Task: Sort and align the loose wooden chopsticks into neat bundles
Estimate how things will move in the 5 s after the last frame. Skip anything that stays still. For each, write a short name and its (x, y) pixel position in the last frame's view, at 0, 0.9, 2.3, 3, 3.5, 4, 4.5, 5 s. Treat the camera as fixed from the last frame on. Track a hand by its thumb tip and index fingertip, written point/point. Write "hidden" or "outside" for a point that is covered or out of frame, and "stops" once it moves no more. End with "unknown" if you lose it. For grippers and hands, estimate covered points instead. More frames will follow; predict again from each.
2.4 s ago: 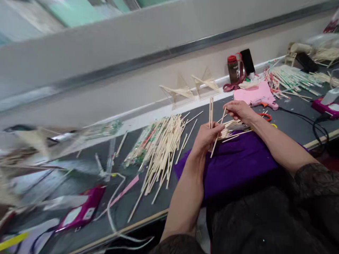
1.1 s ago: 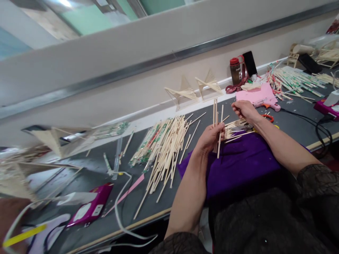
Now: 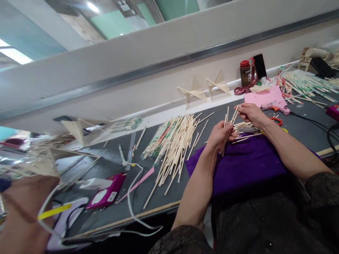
small bunch of wooden chopsticks: (228, 130) (231, 125) (230, 125) (233, 127) (220, 124) (224, 125) (226, 126) (222, 125)
left hand: (235, 124)/(231, 126) (235, 127)/(232, 130) (234, 126)/(232, 130) (233, 129)/(234, 131) (224, 123)/(224, 125) (227, 125)/(228, 129) (229, 126)/(228, 131) (226, 122)/(227, 125)
right hand: (237, 109)/(235, 110) (241, 113)/(236, 115) (239, 114)/(235, 117) (246, 111)/(244, 113) (239, 112)/(240, 113) (232, 112)/(233, 111) (237, 113)/(237, 115) (232, 118)/(233, 119)

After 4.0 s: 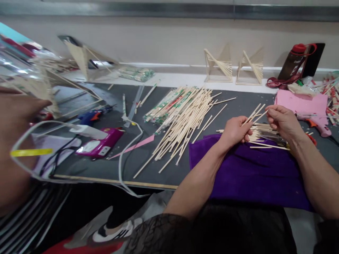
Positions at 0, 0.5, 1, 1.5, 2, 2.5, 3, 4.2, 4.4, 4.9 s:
small bunch of wooden chopsticks: (249, 121) (250, 122) (248, 120) (246, 122) (243, 120) (244, 121) (240, 121) (229, 112) (231, 110) (232, 114)
left hand: (253, 122)/(252, 127) (254, 124)/(251, 130) (255, 119)/(255, 123) (253, 123)/(254, 123) (249, 118)/(251, 120) (251, 118)/(253, 117) (247, 117)/(249, 113) (236, 108)/(235, 102) (236, 107)/(237, 104) (238, 108)/(244, 107)
right hand: (267, 110)/(266, 109) (268, 112)/(267, 114) (263, 117)/(262, 118) (260, 113)/(257, 112) (265, 115)/(265, 116) (291, 81)/(295, 82) unknown

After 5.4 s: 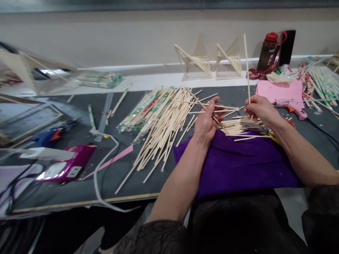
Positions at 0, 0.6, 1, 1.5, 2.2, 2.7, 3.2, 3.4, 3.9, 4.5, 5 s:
small bunch of wooden chopsticks: (211, 109) (211, 108) (216, 109) (212, 111) (213, 113) (223, 110) (205, 104) (211, 104) (226, 113) (207, 105) (209, 107)
left hand: (212, 99)/(217, 98) (223, 102)/(225, 102) (228, 105)/(230, 102) (213, 98)/(219, 99) (220, 100)/(223, 110) (233, 110)/(232, 113) (216, 98)/(218, 103) (224, 103)/(226, 107) (237, 114)/(238, 118) (212, 96)/(216, 101) (211, 101)/(216, 102)
right hand: (246, 107)/(247, 104) (239, 117)/(238, 122) (239, 113)/(237, 117) (236, 112)/(233, 112) (241, 109)/(239, 113) (232, 131)/(241, 136) (229, 113)/(227, 120) (231, 123)/(229, 126) (232, 118)/(236, 120) (232, 116)/(229, 116) (229, 113)/(228, 116)

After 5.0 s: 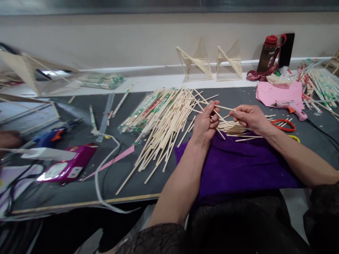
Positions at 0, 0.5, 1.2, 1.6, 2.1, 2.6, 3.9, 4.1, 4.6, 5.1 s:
small bunch of wooden chopsticks: (211, 108) (217, 115) (224, 113) (221, 113) (229, 105) (232, 112) (232, 118) (230, 114) (223, 105) (234, 120)
left hand: (213, 102)/(218, 103) (221, 106)/(224, 110) (233, 109)/(235, 113) (226, 104)/(228, 117) (225, 113)/(227, 116) unknown
right hand: (231, 113)/(230, 117) (233, 117)/(230, 121) (230, 116)/(237, 120) (242, 102)/(242, 106) (241, 112)/(235, 108) (237, 107)/(240, 109) (242, 110)/(240, 112) (242, 110)/(240, 111) (251, 95)/(252, 102) (248, 96)/(250, 103)

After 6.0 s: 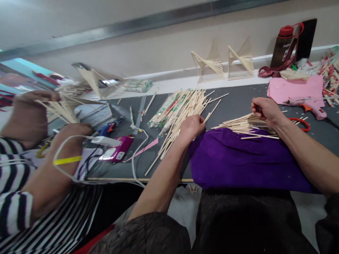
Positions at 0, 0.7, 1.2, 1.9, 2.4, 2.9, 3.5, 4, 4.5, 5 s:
few loose wooden chopsticks: (209, 114) (212, 106) (213, 109) (214, 94) (245, 98) (235, 101) (227, 100) (227, 100) (221, 98) (234, 106)
left hand: (202, 124)/(203, 123) (212, 98)/(212, 99) (212, 113)/(210, 111) (212, 103)/(212, 98) (237, 98)/(232, 99) (238, 102)/(233, 106) (232, 99)/(232, 100) (237, 100)/(237, 100) (223, 91)/(226, 91) (238, 104)/(239, 107)
right hand: (250, 102)/(253, 107) (249, 103)/(251, 109) (249, 104)/(251, 109) (249, 104)/(251, 109) (246, 109)/(243, 110) (241, 116)/(244, 118) (240, 116)/(243, 117) (240, 118)/(244, 119) (242, 114)/(241, 112) (251, 105)/(249, 103)

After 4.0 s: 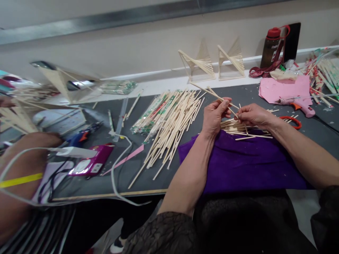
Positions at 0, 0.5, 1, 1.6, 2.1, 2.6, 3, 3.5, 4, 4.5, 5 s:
few loose wooden chopsticks: (220, 99) (211, 97) (225, 107) (238, 117) (233, 116) (235, 114) (233, 114) (232, 116) (229, 113) (239, 107) (229, 114)
left hand: (229, 100)/(230, 100) (215, 91)/(218, 91) (231, 104)/(232, 108) (244, 121)/(243, 126) (239, 110)/(239, 115) (238, 114)/(235, 120) (240, 109)/(241, 115) (241, 108)/(242, 114) (239, 106)/(237, 112) (246, 112)/(240, 114) (239, 110)/(238, 113)
right hand: (234, 119)/(237, 120) (235, 114)/(234, 112) (245, 105)/(242, 103) (241, 101)/(240, 101) (239, 103)/(241, 106) (242, 107)/(239, 111) (244, 104)/(242, 106) (241, 104)/(242, 106) (251, 96)/(252, 98) (258, 90)/(259, 94) (249, 96)/(247, 95)

